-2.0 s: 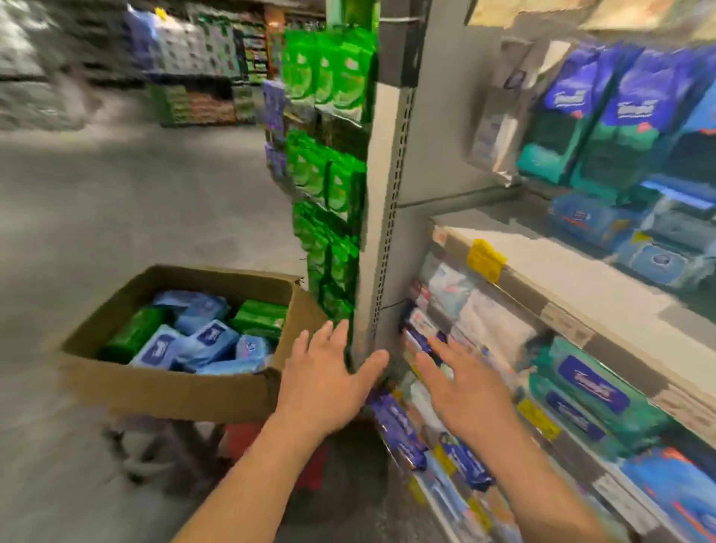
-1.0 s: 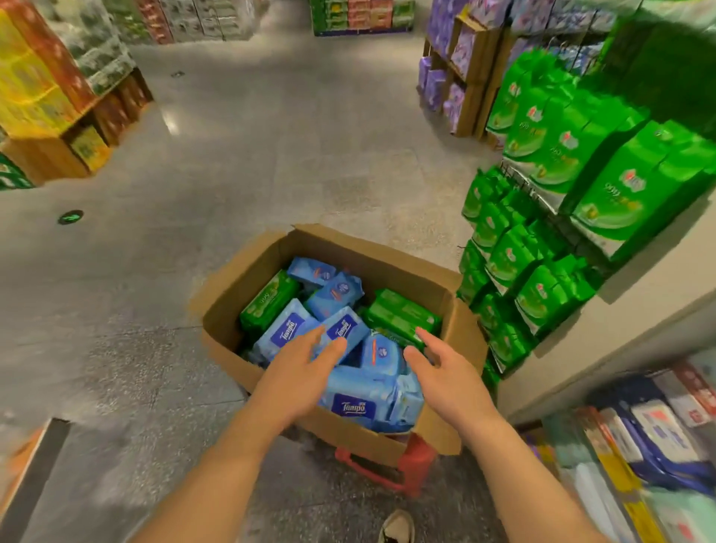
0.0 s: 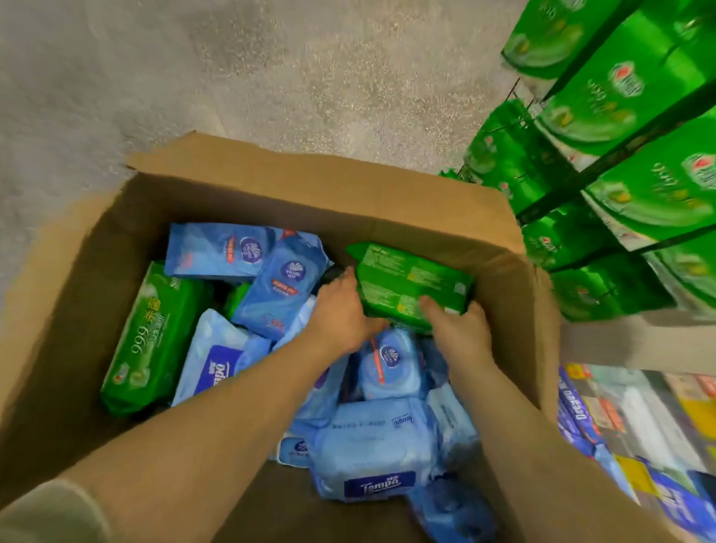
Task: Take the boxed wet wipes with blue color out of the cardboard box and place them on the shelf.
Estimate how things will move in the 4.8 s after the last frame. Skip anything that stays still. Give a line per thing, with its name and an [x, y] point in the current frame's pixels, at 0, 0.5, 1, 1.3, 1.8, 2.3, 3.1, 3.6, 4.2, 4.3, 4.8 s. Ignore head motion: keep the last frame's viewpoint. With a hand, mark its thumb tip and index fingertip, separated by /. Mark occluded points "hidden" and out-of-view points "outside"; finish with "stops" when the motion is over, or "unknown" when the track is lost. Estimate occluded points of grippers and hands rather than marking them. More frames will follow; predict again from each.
green wet wipes pack with white lid: [412, 287] [415, 290] outside hidden hidden hidden hidden hidden hidden hidden hidden
left hand: [391, 322]/[363, 277] [394, 303]/[363, 257] unknown
right hand: [413, 297]/[441, 302] [436, 296]/[446, 303] outside unknown

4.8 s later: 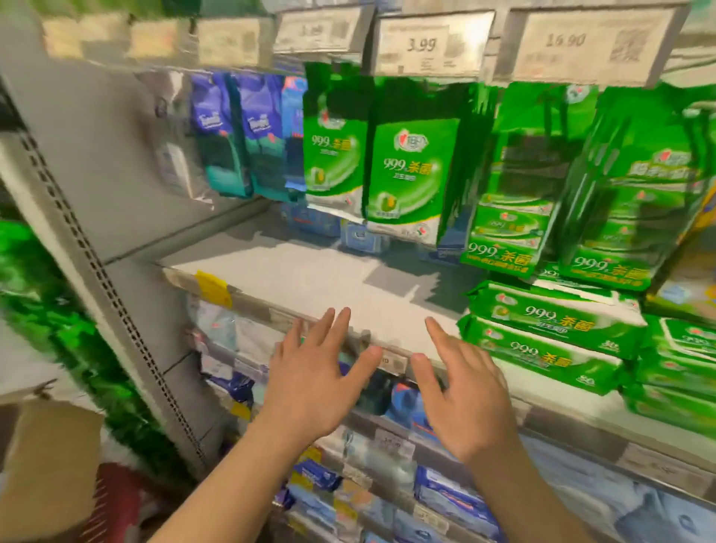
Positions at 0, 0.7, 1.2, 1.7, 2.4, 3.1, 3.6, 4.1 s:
left hand: [375, 347]/[346, 301] outside outside outside outside outside outside outside
right hand: [421, 355]/[430, 319] outside outside outside outside outside outside outside

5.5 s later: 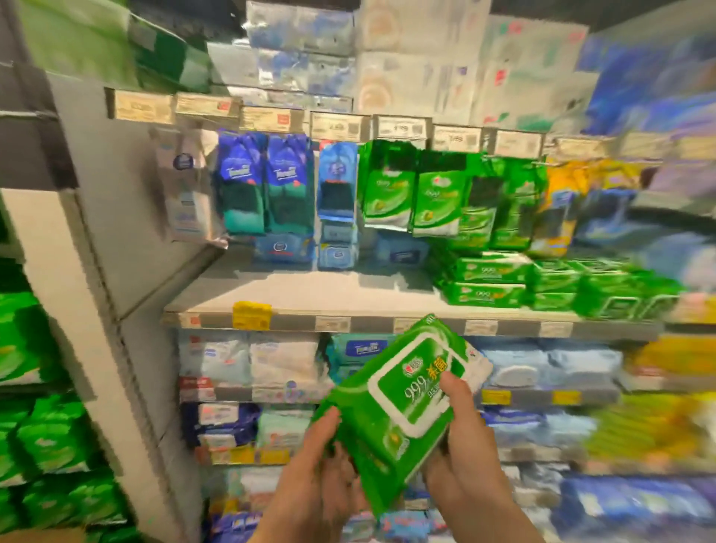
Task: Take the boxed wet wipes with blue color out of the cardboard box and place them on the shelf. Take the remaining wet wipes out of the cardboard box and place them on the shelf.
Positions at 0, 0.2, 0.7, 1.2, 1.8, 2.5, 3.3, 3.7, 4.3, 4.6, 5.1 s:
green wet wipes pack with white lid: [403, 403] [450, 378] [475, 301] [508, 281] [505, 288] [495, 285] [491, 290] stops
left hand: [370, 412]/[392, 416] [435, 394]/[434, 380] [465, 305]/[450, 303] [484, 287]/[478, 264] [474, 311]/[470, 269] [473, 291]/[452, 268] [471, 289]/[451, 276] [479, 309]/[449, 294] [358, 477]/[313, 457] outside unknown
right hand: [435, 374]/[416, 374] [476, 365]/[460, 364] [518, 301]/[513, 314] [525, 304]/[533, 297] [518, 313]/[527, 279] [514, 294]/[515, 272] [514, 295]/[515, 272] [523, 302]/[533, 279] [407, 413]/[396, 395] outside outside

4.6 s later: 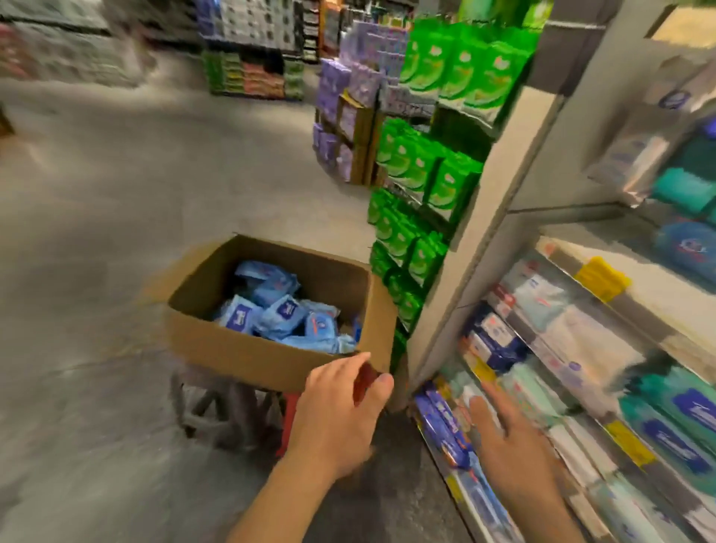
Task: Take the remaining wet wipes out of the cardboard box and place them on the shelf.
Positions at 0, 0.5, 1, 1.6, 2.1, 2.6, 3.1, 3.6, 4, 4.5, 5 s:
light blue Tempo wipes pack: [281, 316] [281, 316] [281, 316] [280, 313] [279, 317] [305, 294] [397, 293] [607, 404] outside outside outside
left hand: [384, 376]/[373, 348] [242, 303]/[243, 307] [251, 262]/[250, 270] [277, 305]/[269, 322] [282, 302]/[277, 324] [291, 277]/[296, 288] [388, 267]/[391, 282] [606, 372]/[600, 381] outside outside outside
right hand: [474, 391]/[477, 371] [325, 315]/[335, 303] [314, 287]/[325, 283] [288, 296]/[301, 296] [279, 289]/[289, 305] [320, 266]/[334, 284] [426, 281]/[417, 295] [670, 415]/[655, 418] outside outside outside

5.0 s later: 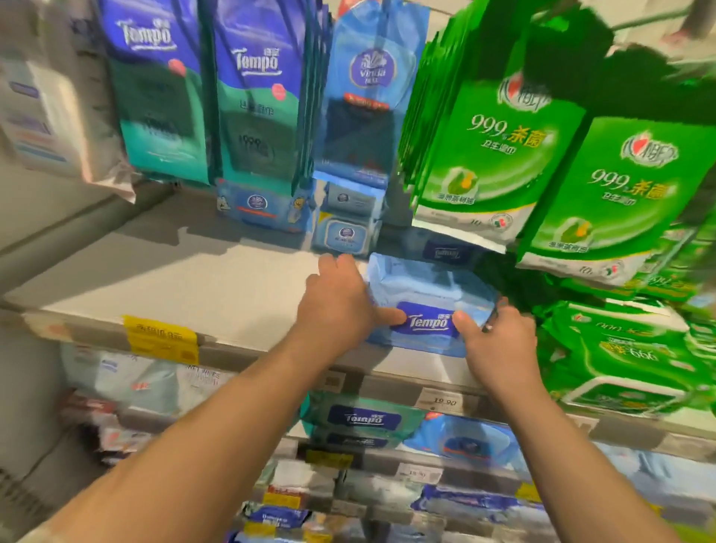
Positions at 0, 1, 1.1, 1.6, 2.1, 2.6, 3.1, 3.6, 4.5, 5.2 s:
light blue Tempo wipes pack: [431, 306] [446, 263] stops
left hand: [407, 318]/[353, 275] [450, 301]/[442, 291] [452, 298]/[446, 294] [434, 290]/[434, 285] [433, 299]/[395, 275] [425, 487]/[344, 388] outside unknown
right hand: [453, 310]/[477, 312] [445, 286]/[449, 284] [450, 283]/[450, 283] [455, 286]/[449, 284] [440, 315]/[442, 311] [439, 471]/[449, 409] outside unknown

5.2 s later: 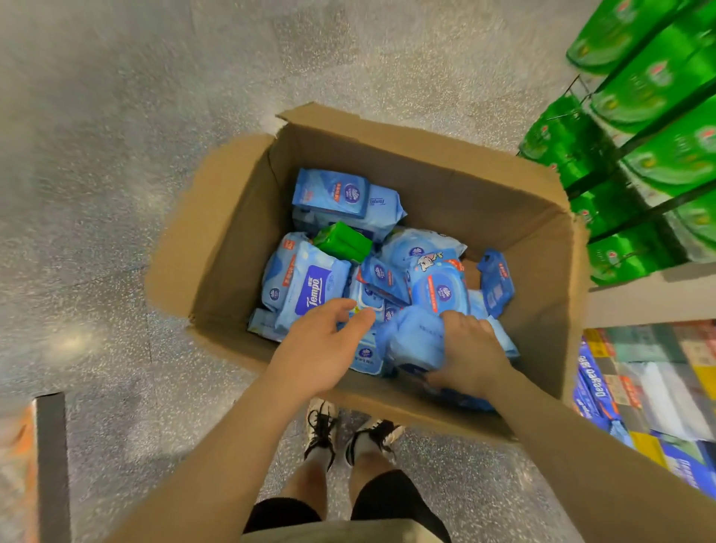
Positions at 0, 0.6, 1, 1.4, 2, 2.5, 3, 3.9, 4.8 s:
light blue Tempo wipes pack: [431, 344] [634, 434] outside hidden hidden hidden hidden hidden hidden
left hand: [371, 308]/[360, 298] [607, 342]/[602, 353] outside unknown
right hand: [421, 377]/[440, 329] [651, 432]/[618, 397] unknown

